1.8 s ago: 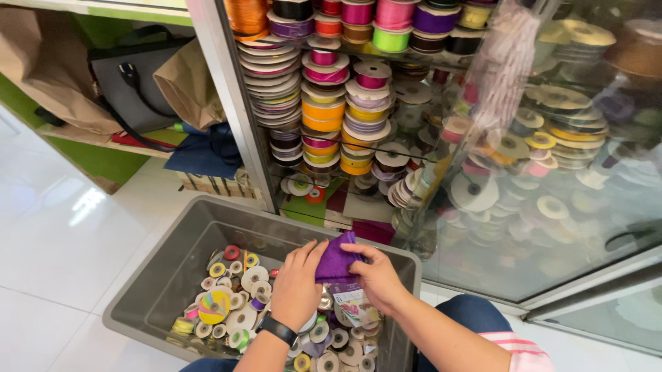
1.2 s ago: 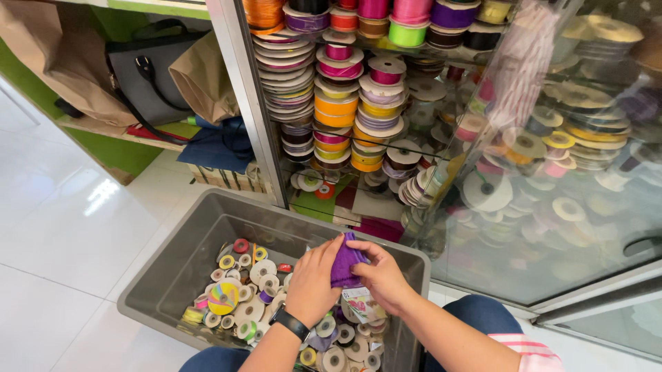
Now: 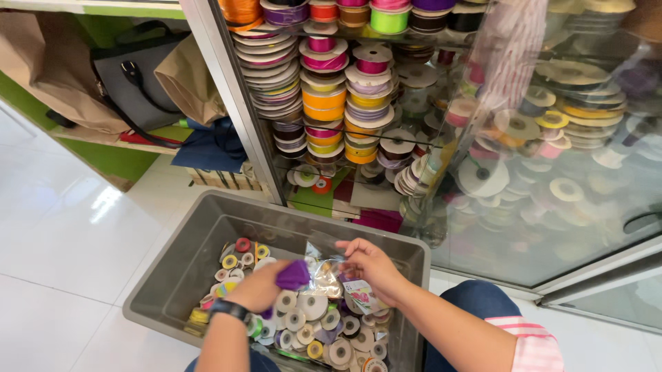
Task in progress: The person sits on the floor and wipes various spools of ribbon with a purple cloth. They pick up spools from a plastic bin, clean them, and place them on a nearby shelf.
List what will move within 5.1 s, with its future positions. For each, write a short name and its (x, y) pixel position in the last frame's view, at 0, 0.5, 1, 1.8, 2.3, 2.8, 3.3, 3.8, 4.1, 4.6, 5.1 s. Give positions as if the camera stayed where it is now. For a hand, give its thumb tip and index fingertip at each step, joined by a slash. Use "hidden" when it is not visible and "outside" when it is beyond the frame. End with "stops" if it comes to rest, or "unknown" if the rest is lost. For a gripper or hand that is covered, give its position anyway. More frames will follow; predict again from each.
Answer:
purple cloth: (292, 276) (347, 317) (351, 326) (345, 318) (271, 243) (295, 275) (296, 279) (303, 275) (290, 266) (337, 244) (346, 235)
left hand: (292, 287)/(301, 274) (334, 323)/(344, 310) (344, 328)/(350, 317) (326, 328)/(344, 314) (255, 265)/(267, 236) (277, 293)/(294, 265) (279, 298)/(289, 276) (284, 293)/(296, 266) (275, 288)/(282, 267) (346, 260)/(336, 249) (350, 257)/(347, 243)
right hand: (349, 264)/(351, 264) (351, 334)/(330, 297) (349, 341)/(352, 317) (355, 336)/(356, 327) (374, 336)/(348, 315) (331, 335)/(320, 337) (305, 309)/(309, 301) (296, 293)/(309, 270) (284, 281)/(295, 269) (342, 263)/(333, 231) (360, 273)/(345, 248)

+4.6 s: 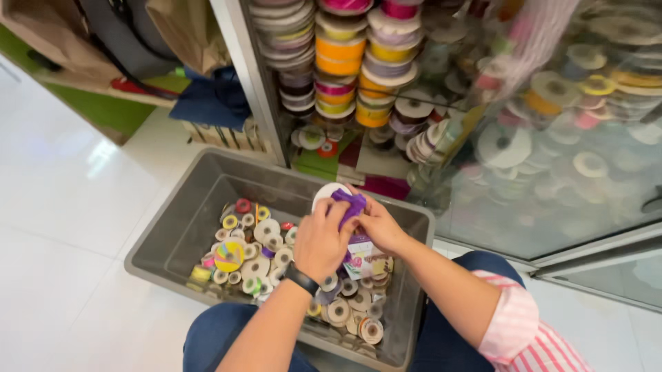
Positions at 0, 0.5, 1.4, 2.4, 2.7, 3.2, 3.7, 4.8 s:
purple cloth: (349, 207) (358, 198) (369, 213) (311, 197) (321, 208) (328, 213) (331, 215) (297, 193)
large white ribbon spool: (331, 200) (342, 199) (355, 200) (384, 145) (449, 55) outside (447, 16) hidden
left hand: (358, 224)/(348, 211) (362, 221)/(359, 206) (374, 225)/(375, 210) (304, 185)/(292, 178) (315, 197)/(305, 185) (323, 203)/(317, 191) (325, 204)/(320, 195) (302, 190)/(293, 182)
right hand: (351, 226)/(342, 192) (369, 237)/(354, 211) (384, 191)/(353, 204) (393, 163)/(389, 158) (454, 85)/(455, 79) (469, 16)/(501, 9) (448, 34)/(438, 23) (312, 283)/(305, 275)

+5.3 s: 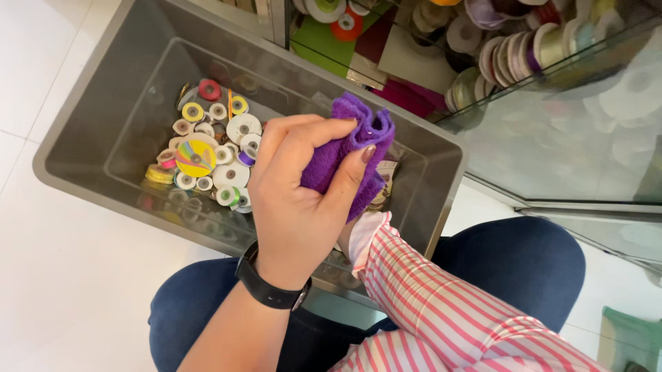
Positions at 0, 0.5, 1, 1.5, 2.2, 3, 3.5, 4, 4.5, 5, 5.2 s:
purple cloth: (350, 153) (332, 138) (378, 138) (429, 152) (381, 173) (454, 196) (388, 183) (362, 177) (434, 195) (341, 145) (380, 223)
pair of large white ribbon spools: hidden (311, 190) (396, 151) (424, 155) (405, 151) (430, 153) (418, 141) (413, 127) (396, 151) (403, 149) (405, 164)
left hand: (362, 155)/(352, 134) (335, 123)/(321, 109) (393, 157)/(365, 123) (411, 182)/(428, 171) (389, 165)/(394, 154) (433, 222)/(471, 194) (411, 187)/(397, 167) (382, 155)/(365, 145) (417, 200)/(429, 185) (337, 140)/(334, 119) (391, 180)/(396, 174)
right hand: (274, 184)/(264, 176) (318, 177)/(320, 176) (418, 151)/(407, 130) (432, 167)/(436, 109) (418, 154)/(402, 125) (434, 163)/(403, 167) (429, 147)/(413, 130) (468, 135)/(447, 115) (421, 161)/(419, 136) (438, 152)/(418, 122) (429, 158)/(411, 125)

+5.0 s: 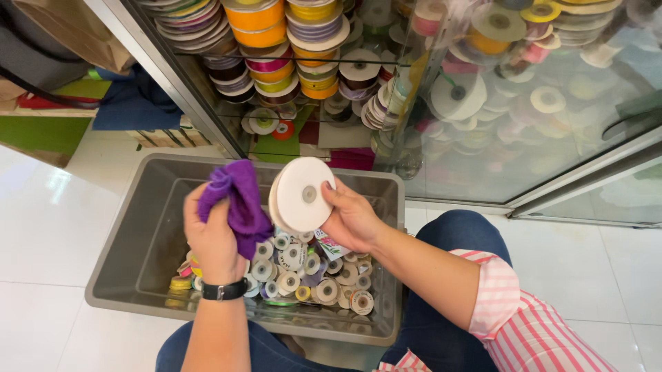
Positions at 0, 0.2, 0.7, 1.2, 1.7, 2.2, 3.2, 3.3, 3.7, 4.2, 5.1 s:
purple cloth: (238, 204) (291, 248) (300, 248) (274, 226) (278, 229) (276, 229) (267, 221) (259, 206) (278, 208) (222, 202) (240, 204)
pair of large white ribbon spools: (303, 195) (303, 204) (307, 188) (316, 160) (356, 8) outside hidden hidden hidden hidden hidden
left hand: (236, 202)/(226, 190) (289, 217)/(290, 211) (306, 212)/(291, 206) (263, 198)/(258, 191) (268, 200)/(263, 196) (268, 205)/(266, 198) (256, 197)/(254, 191) (243, 191)/(239, 188) (287, 209)/(262, 183) (233, 221)/(216, 188) (245, 222)/(236, 196)
right hand: (323, 189)/(310, 175) (322, 195)/(308, 179) (327, 184)/(319, 169) (322, 185)/(334, 161) (359, 37)/(391, 26) outside outside (339, 4)/outside (297, 221)/(294, 195) (299, 259)/(290, 249) (331, 306)/(328, 302)

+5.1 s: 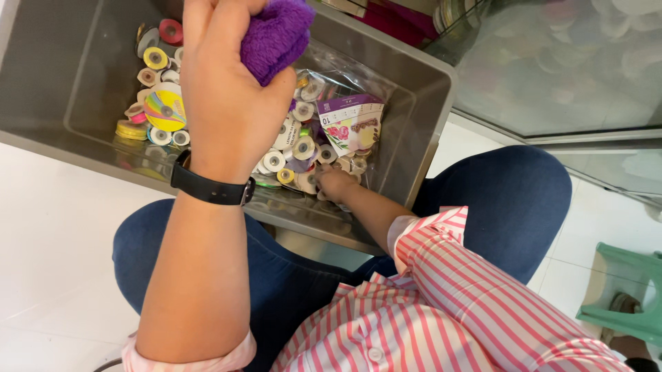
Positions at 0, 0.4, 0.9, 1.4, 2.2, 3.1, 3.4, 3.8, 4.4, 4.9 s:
purple cloth: (275, 37) (275, 37) (343, 46) (299, 37) (331, 91) (318, 69) (320, 69) (309, 53) (231, 11) (244, 15)
small white spool of black ribbon: (313, 168) (306, 162) (374, 52) (365, 57) (417, 10) hidden hidden hidden hidden hidden
left hand: (275, 74)/(274, 17) (280, 72)/(265, 2) (328, 84)/(349, 42) (306, 69)/(316, 36) (345, 92)/(346, 72) (332, 70)/(334, 55) (334, 69)/(334, 58) (324, 60)/(316, 39) outside (265, 12)/outside
right hand: (323, 195)/(319, 190) (307, 162)/(301, 148) (329, 93)/(338, 31) (341, 97)/(353, 37) (386, 69)/outside unknown

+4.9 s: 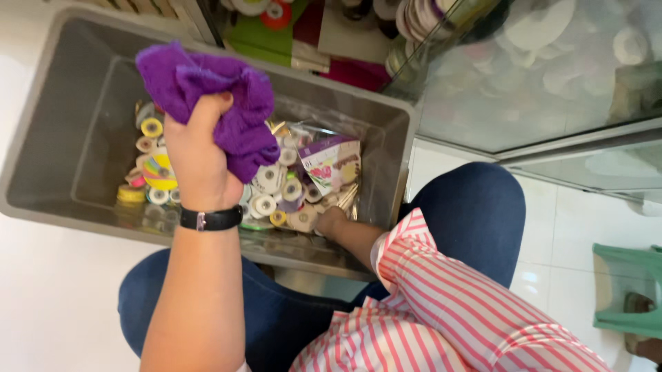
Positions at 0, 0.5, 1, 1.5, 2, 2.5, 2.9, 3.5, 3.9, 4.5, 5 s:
purple cloth: (217, 103) (209, 107) (238, 100) (224, 103) (251, 124) (239, 112) (301, 127) (291, 137) (292, 139) (283, 129) (199, 96)
small white spool of orange ribbon: (332, 233) (318, 232) (295, 103) (307, 102) (312, 98) (325, 80) (317, 81) outside outside outside outside
left hand: (233, 99)/(207, 83) (225, 101)/(198, 86) (251, 117)/(229, 91) (238, 102)/(224, 89) (263, 114)/(258, 105) (247, 107)/(231, 101) (302, 143)/(304, 116) (295, 148)/(297, 116) (298, 149)/(299, 118) (289, 133)/(286, 108) (210, 98)/(183, 86)
right hand: (326, 231)/(323, 231) (325, 251)/(307, 230) (283, 125)/(283, 94) (318, 117)/(303, 84) (324, 112)/(308, 76) (329, 97)/(325, 74) (318, 97)/(320, 81) outside outside outside (294, 133)/(287, 115)

